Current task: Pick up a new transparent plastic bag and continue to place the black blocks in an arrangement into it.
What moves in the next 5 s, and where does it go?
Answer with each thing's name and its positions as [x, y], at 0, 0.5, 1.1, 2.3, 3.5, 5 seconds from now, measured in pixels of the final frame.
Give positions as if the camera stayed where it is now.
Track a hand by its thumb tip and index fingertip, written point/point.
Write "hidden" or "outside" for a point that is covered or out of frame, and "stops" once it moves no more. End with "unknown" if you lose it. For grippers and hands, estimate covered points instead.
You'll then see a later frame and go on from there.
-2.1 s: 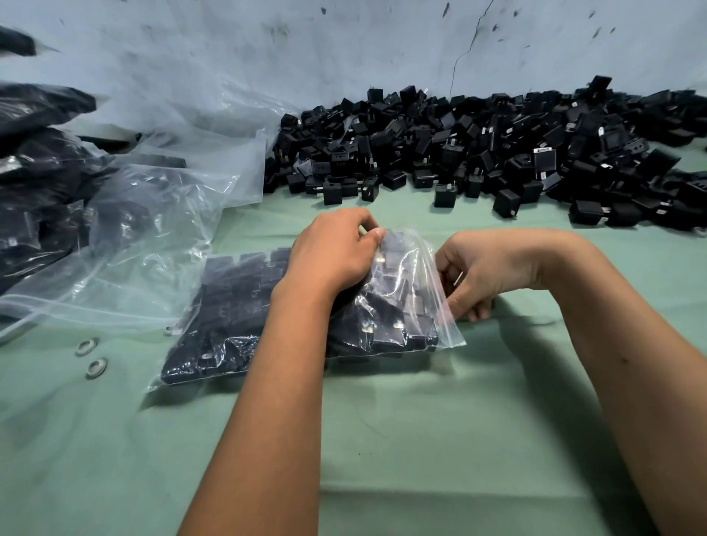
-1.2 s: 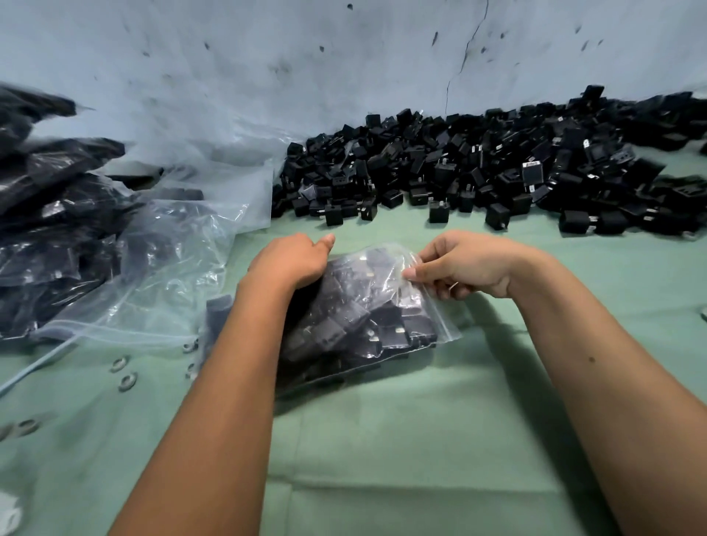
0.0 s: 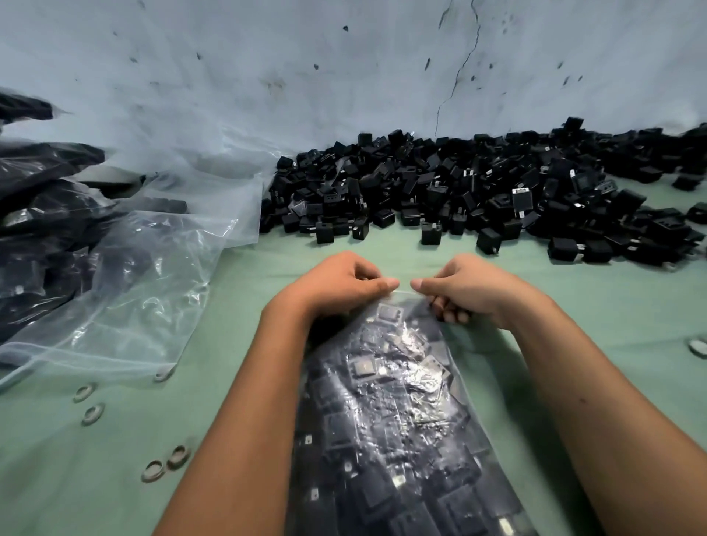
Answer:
clear zip bag filled with black charger blocks: [392, 414] [395, 418] [398, 424] [405, 423] stops
left hand: [399, 282]/[389, 301] [407, 301]/[404, 291] [402, 303]/[392, 295] [404, 300]/[398, 286] [399, 300]/[392, 295] [402, 298]/[397, 290]
right hand: [410, 285]/[428, 308] [412, 283]/[428, 302] [395, 286]/[420, 309] [401, 280]/[420, 302] [403, 289]/[423, 307] [403, 287]/[415, 302]

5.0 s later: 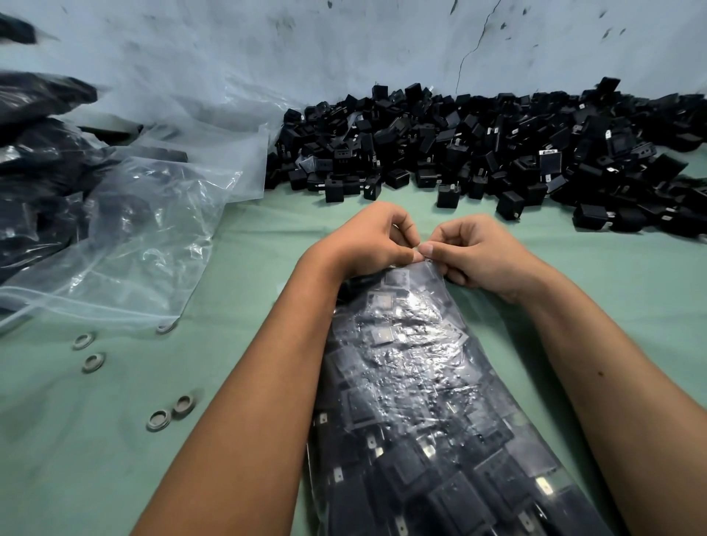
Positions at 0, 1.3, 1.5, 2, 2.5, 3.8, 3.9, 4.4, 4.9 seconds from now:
left hand: [415, 260]/[411, 251] [406, 265]/[399, 262] [402, 262]/[390, 267] [400, 261]/[393, 272] [411, 261]/[408, 267] [389, 262]/[381, 273] [390, 261]/[382, 274] [391, 259]/[379, 271] [386, 263]/[375, 273]
right hand: [418, 247]/[430, 264] [412, 249]/[427, 271] [416, 247]/[426, 268] [416, 242]/[430, 265] [412, 249]/[424, 268] [419, 246]/[434, 262] [418, 248]/[432, 265] [396, 257]/[405, 269] [387, 259]/[396, 270]

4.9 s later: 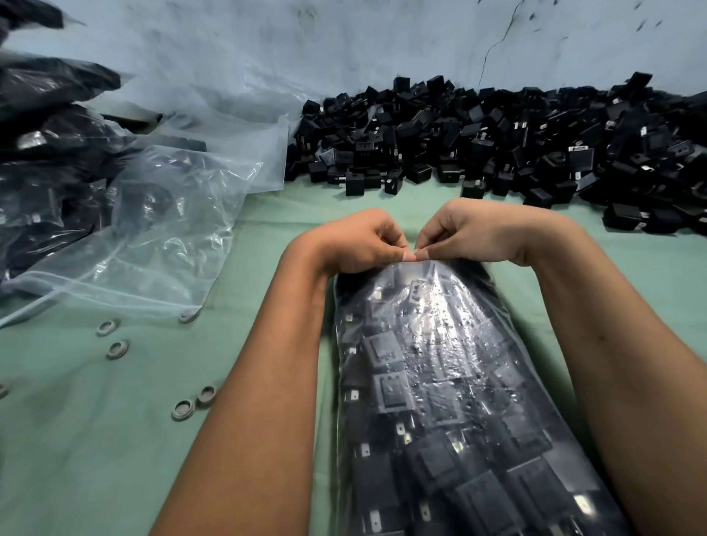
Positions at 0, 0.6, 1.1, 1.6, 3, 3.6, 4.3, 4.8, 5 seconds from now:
left hand: [410, 259]/[397, 269] [411, 260]/[397, 269] [400, 258]/[391, 267] [388, 264]/[380, 269] [341, 264]/[344, 253] [358, 261]/[359, 252] [375, 260]/[371, 254] [358, 265]/[358, 255] [347, 267]/[348, 256]
right hand: [411, 254]/[420, 266] [410, 256]/[423, 268] [409, 254]/[418, 264] [405, 258]/[408, 265] [416, 253]/[428, 267] [390, 255]/[399, 263] [391, 248]/[403, 258] [389, 250]/[399, 260] [383, 257]/[389, 265]

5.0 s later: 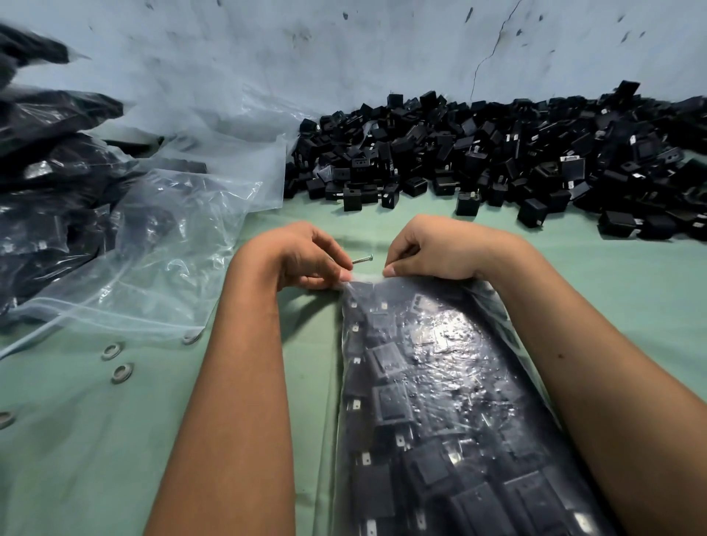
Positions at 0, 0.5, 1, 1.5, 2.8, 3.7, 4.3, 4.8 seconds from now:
clear zip bag filled with black charger blocks: [444, 398] [449, 396] [452, 395] [447, 393] [438, 396] [446, 400] [338, 331] outside
left hand: [346, 282]/[347, 271] [342, 279]/[336, 265] [340, 281]/[336, 269] [340, 280]/[335, 269] [379, 274]/[362, 281] [321, 248]/[288, 297] [240, 245]/[221, 282] outside
right hand: [381, 271]/[388, 279] [345, 275]/[352, 279] [361, 275]/[370, 282] [387, 274]/[393, 281] [438, 266]/[465, 279] [490, 263]/[527, 330] [295, 335]/[350, 280] outside

